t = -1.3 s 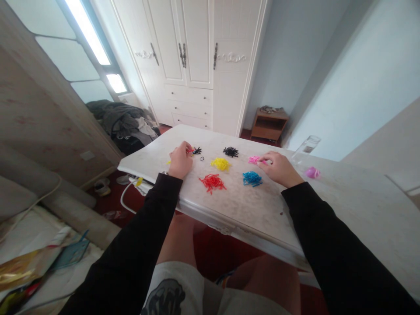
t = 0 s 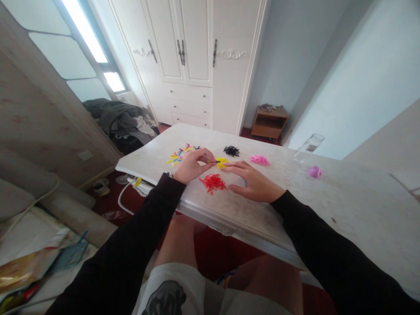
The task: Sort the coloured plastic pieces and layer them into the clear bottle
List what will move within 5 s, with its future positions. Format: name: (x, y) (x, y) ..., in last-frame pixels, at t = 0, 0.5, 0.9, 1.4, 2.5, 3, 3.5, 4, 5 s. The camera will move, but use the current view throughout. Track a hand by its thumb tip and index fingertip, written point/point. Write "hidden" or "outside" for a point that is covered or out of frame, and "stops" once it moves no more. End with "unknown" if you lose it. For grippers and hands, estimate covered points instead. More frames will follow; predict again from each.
small black plastic piece: (217, 162) (218, 164) (218, 165) (219, 163) (219, 166) (225, 175) stops
small pink plastic piece: hidden hidden hidden hidden (220, 166) (223, 169) (255, 163) (255, 161) hidden
left hand: (217, 163)/(213, 162) (219, 167)/(214, 164) (218, 167)/(214, 164) (219, 165)/(214, 163) (221, 171)/(216, 165) (220, 169)/(215, 166) (220, 163)/(214, 162) (217, 161)/(218, 160) (204, 168)/(209, 164)
right hand: (228, 187)/(219, 172) (227, 188)/(216, 172) (228, 183)/(220, 173) (227, 186)/(220, 181) (227, 185)/(218, 171) (229, 180)/(222, 172) (256, 162)/(259, 174) (254, 161)/(258, 173) (228, 188)/(223, 185)

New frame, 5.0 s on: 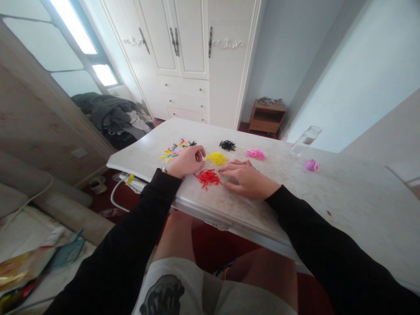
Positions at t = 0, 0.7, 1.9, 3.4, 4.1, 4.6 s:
small black plastic piece: (220, 171) (228, 158) (212, 169) (225, 139) hidden hidden
left hand: (199, 163)/(204, 159) (207, 163)/(209, 163) (206, 167)/(211, 172) (223, 140)/(225, 142) (181, 146)/(180, 146) (185, 149)/(183, 151)
right hand: (223, 183)/(218, 180) (231, 166)/(225, 161) (227, 177)/(223, 177) (246, 161)/(244, 164) stops

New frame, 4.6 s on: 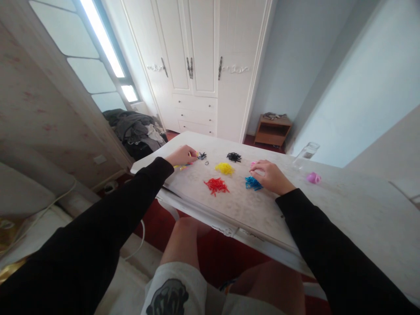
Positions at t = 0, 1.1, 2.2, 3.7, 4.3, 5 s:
left hand: (196, 159)/(194, 160) (240, 159)/(238, 158) (242, 162)/(242, 162) (243, 163)/(241, 162) (244, 164)/(241, 162) (232, 163)/(234, 166)
right hand: (251, 172)/(250, 174) (253, 167)/(249, 163) (255, 165)/(250, 165) (249, 183)/(243, 181) (245, 175)/(239, 166) (247, 172)/(243, 167)

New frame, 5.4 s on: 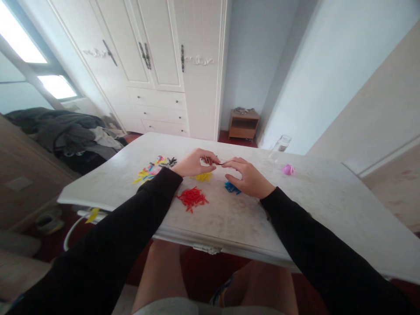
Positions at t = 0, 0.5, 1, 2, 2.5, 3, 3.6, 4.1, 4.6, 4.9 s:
small black plastic piece: (219, 164) (209, 154) (206, 155) hidden hidden hidden hidden hidden hidden hidden
small red plastic piece: hidden hidden hidden hidden hidden hidden (220, 161) (220, 163) (200, 195) hidden
small blue plastic piece: hidden hidden hidden hidden hidden (193, 150) (221, 159) (220, 160) (218, 153) (220, 154)
left hand: (215, 167)/(219, 165) (209, 156)/(207, 155) (206, 154)/(205, 156) (159, 156)/(160, 154) (157, 156)/(156, 156) (194, 153)/(193, 151) (223, 163)/(221, 162) (222, 161)/(219, 161) (220, 155)/(218, 155) (221, 155)/(218, 157)
right hand: (226, 175)/(220, 169) (227, 176)/(220, 169) (228, 177)/(222, 174) (231, 173)/(227, 173) (231, 174)/(227, 174) (234, 169)/(230, 169) (225, 173)/(220, 170) (226, 172)/(220, 170) (210, 213)/(199, 204) (215, 191)/(208, 188)

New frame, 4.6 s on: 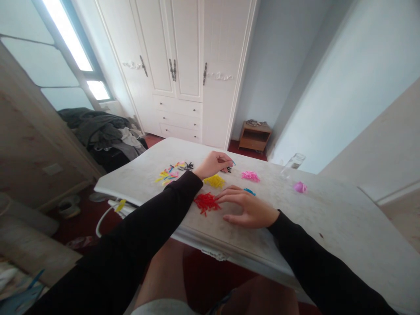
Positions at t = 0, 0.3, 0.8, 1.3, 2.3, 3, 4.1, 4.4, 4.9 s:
small blue plastic piece: (234, 164) (235, 165) (236, 169) (236, 168) (237, 173) (241, 184) (237, 196) hidden hidden
left hand: (235, 165)/(233, 165) (236, 166)/(233, 167) (239, 170)/(235, 171) (238, 170)/(234, 170) (238, 174)/(234, 173) (238, 175)/(235, 176) (233, 174)/(232, 175) (232, 173)/(231, 175) (215, 162)/(215, 162)
right hand: (223, 218)/(214, 209) (230, 199)/(223, 195) (239, 185)/(233, 176) (253, 174)/(249, 169) (242, 184)/(235, 178) (243, 184)/(244, 190) (244, 200)/(237, 201) (244, 201)/(235, 199) (242, 190)/(239, 189)

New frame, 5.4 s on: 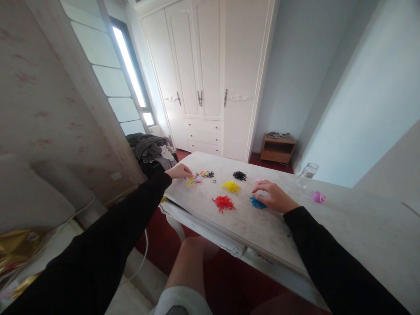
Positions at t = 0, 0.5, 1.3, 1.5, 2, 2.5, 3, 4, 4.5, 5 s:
left hand: (194, 178)/(191, 177) (193, 177)/(191, 178) (195, 174)/(196, 173) (195, 175)/(198, 175) (201, 170)/(202, 171) (235, 171)/(238, 172) (241, 176)/(243, 174) (237, 198)/(236, 196) (230, 195)/(231, 198) (203, 174)/(202, 174)
right hand: (254, 195)/(252, 197) (254, 196)/(253, 198) (254, 197)/(253, 199) (254, 197)/(253, 199) (254, 196)/(253, 198) (256, 195)/(254, 197) (256, 191)/(253, 192) (257, 187)/(256, 188) (261, 193)/(260, 195) (262, 192)/(259, 194)

